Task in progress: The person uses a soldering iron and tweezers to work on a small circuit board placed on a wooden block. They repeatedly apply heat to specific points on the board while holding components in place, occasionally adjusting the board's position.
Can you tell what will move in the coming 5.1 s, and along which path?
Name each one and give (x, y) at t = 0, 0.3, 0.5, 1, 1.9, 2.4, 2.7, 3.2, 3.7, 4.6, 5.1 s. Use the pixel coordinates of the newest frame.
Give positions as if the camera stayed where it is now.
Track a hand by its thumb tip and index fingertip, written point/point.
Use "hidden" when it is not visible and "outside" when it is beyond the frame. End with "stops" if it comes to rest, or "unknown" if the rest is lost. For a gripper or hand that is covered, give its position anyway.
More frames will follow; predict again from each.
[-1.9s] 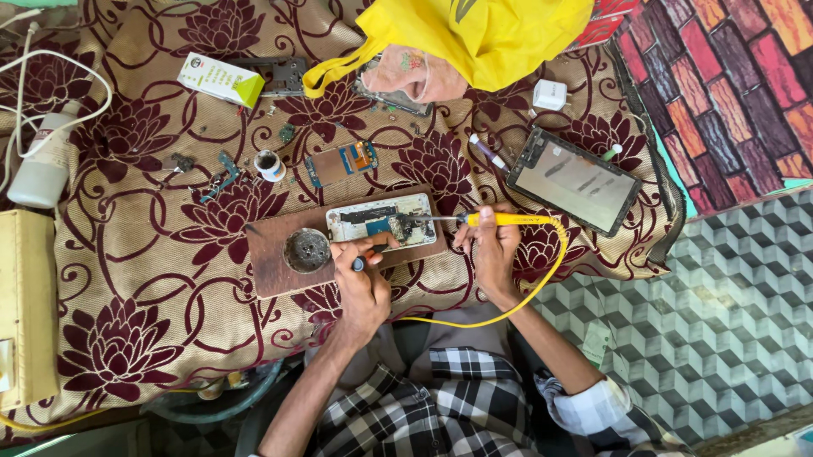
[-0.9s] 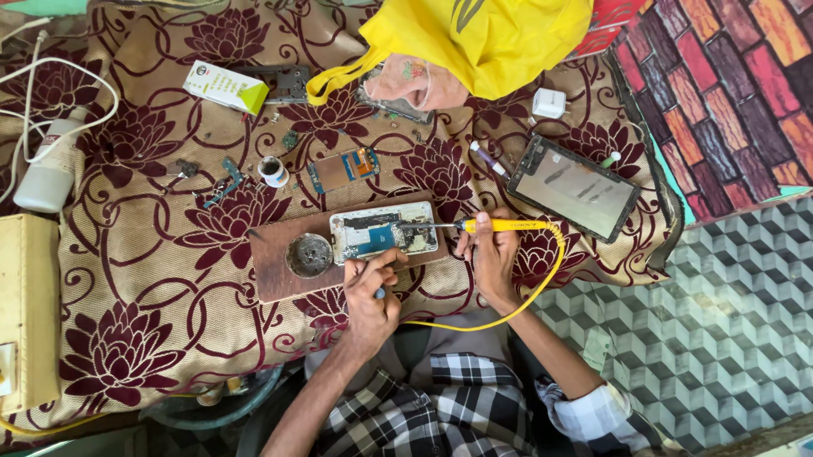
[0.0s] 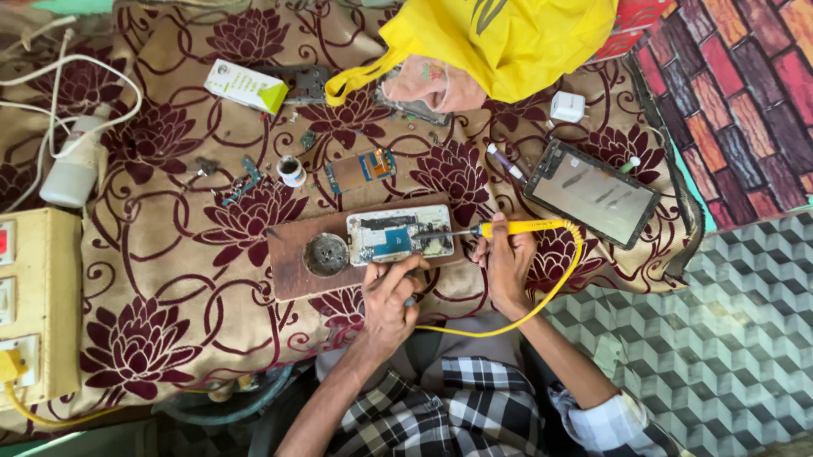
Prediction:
yellow soldering iron: (507, 227) (506, 227) (506, 226) (506, 227) (516, 241) (514, 248) (524, 241) (523, 241) (521, 235) stops
thin hand tool with blue-grey end: (410, 298) (417, 300) (420, 298) (429, 305) (401, 288) (395, 287) (394, 287) (378, 277) (368, 255) (372, 248) (362, 251)
left hand: (411, 291)/(415, 286) (419, 293)/(422, 285) (420, 292)/(424, 285) (424, 294)/(430, 291) (395, 273)/(401, 274) (398, 283)/(403, 271) (397, 277)/(404, 268) (387, 274)/(384, 264) (384, 267)/(360, 228) (380, 248)/(372, 222) (375, 246)/(368, 236)
right hand: (499, 214)/(490, 230) (494, 216)/(492, 231) (495, 214)/(494, 231) (494, 219)/(488, 231) (514, 229)/(502, 239) (510, 237)/(502, 239) (514, 230)/(509, 232) (523, 233)/(509, 235) (517, 233)/(509, 225) (513, 229)/(503, 231) (511, 231)/(502, 233)

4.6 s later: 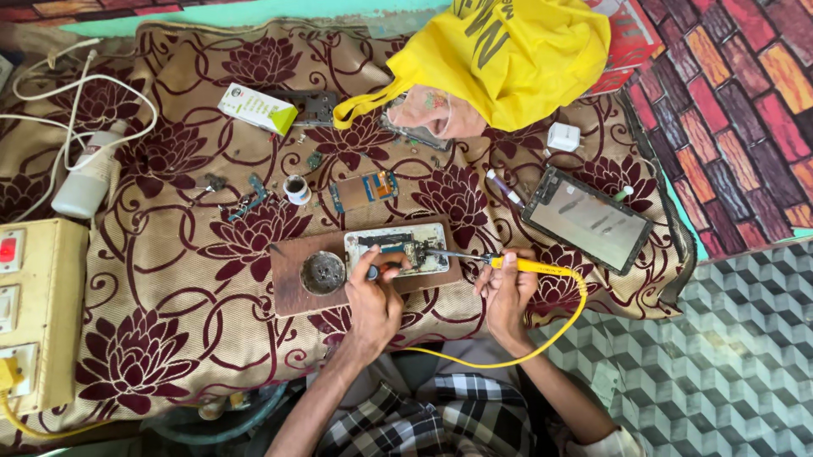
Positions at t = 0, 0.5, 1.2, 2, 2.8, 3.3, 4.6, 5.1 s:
thin hand tool with blue-grey end: (373, 272) (364, 274) (377, 281) (380, 279) (375, 277) (384, 281) (398, 286) (400, 289)
left hand: (381, 272)/(375, 247) (377, 270)/(371, 261) (382, 277)/(379, 264) (383, 280)/(380, 262) (383, 276)/(376, 254) (392, 279)/(387, 259) (397, 275)/(401, 272) (398, 274)/(403, 274)

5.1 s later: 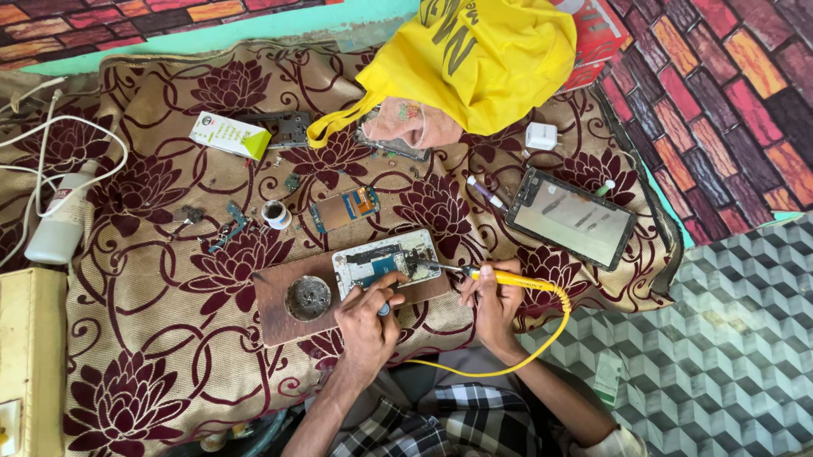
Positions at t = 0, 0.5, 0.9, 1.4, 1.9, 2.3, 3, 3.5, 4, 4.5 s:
left hand: (382, 291)/(385, 292) (383, 299)/(387, 296) (389, 307)/(390, 299) (383, 302)/(387, 294) stops

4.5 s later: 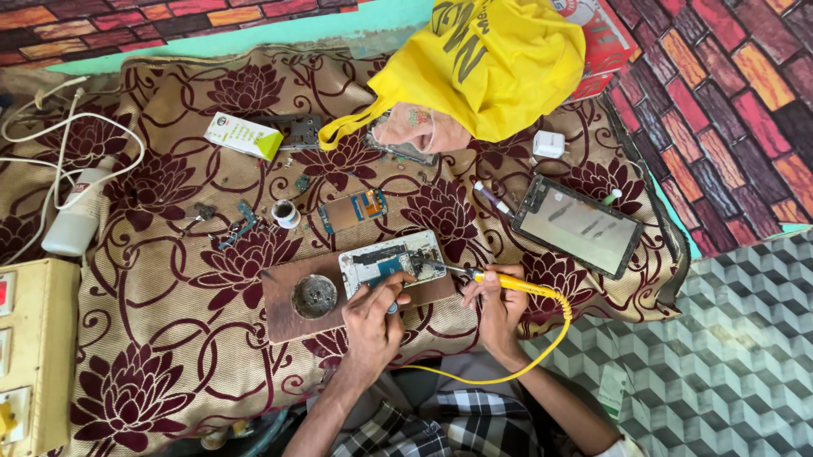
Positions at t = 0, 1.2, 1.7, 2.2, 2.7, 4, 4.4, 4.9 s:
thin hand tool with blue-grey end: (393, 306) (398, 311) (400, 314) (404, 315) (400, 310) (413, 318) stops
left hand: (385, 299)/(396, 285) (387, 305)/(399, 291) (389, 308)/(396, 297) (392, 311)/(399, 299) (388, 308)/(397, 294) (404, 313)/(413, 303) stops

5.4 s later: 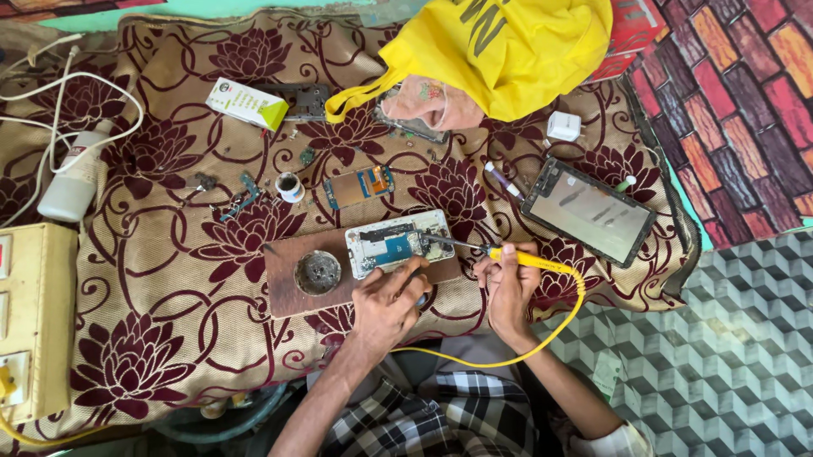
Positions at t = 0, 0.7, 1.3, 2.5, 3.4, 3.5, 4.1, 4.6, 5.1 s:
yellow soldering iron: (514, 256) (508, 265) (505, 262) (506, 265) (506, 268) (505, 269) (507, 266) (516, 258) (426, 306)
thin hand tool with blue-grey end: (422, 298) (422, 299) (422, 302) (393, 300) (366, 273) (367, 275) (382, 279) (385, 285) (199, 357)
left hand: (413, 293)/(420, 283) (414, 289)/(418, 284) (409, 290)/(417, 287) (390, 296)/(398, 288) (378, 267)/(372, 261) (379, 267)/(371, 263) (383, 277)/(384, 266) (391, 282)/(388, 277) (216, 352)/(206, 337)
right hand: (511, 250)/(503, 254) (504, 255)/(502, 261) (498, 255)/(496, 257) (498, 256)/(498, 259) (497, 261)/(496, 262) (497, 262)/(496, 262) (501, 257)/(500, 260) (512, 251)/(507, 247) (413, 308)/(412, 293)

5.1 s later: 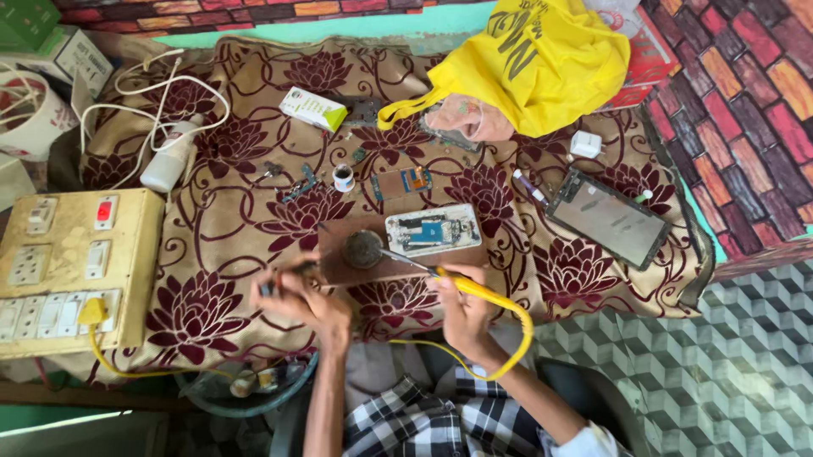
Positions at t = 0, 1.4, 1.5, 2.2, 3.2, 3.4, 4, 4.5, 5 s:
yellow soldering iron: (457, 281) (391, 284) (403, 280) (399, 278) (403, 278) (404, 266) (405, 267) (471, 258) (545, 242)
thin hand tool with blue-grey end: (269, 289) (305, 253) (306, 253) (307, 253) (303, 257) (303, 257) (305, 256) (281, 266) (406, 241)
left hand: (284, 285)/(275, 276) (322, 250)/(313, 240) (324, 252)/(314, 241) (324, 249)/(316, 239) (320, 252)/(313, 246) (320, 253)/(312, 245) (321, 252)/(320, 246) (301, 256)/(293, 250) (411, 243)/(415, 233)
right hand: (445, 281)/(445, 269) (378, 281)/(385, 270) (387, 274)/(393, 263) (384, 274)/(388, 263) (388, 269)/(393, 264) (394, 260)/(398, 255) (392, 259)/(397, 254) (463, 253)/(467, 245) (548, 236)/(533, 237)

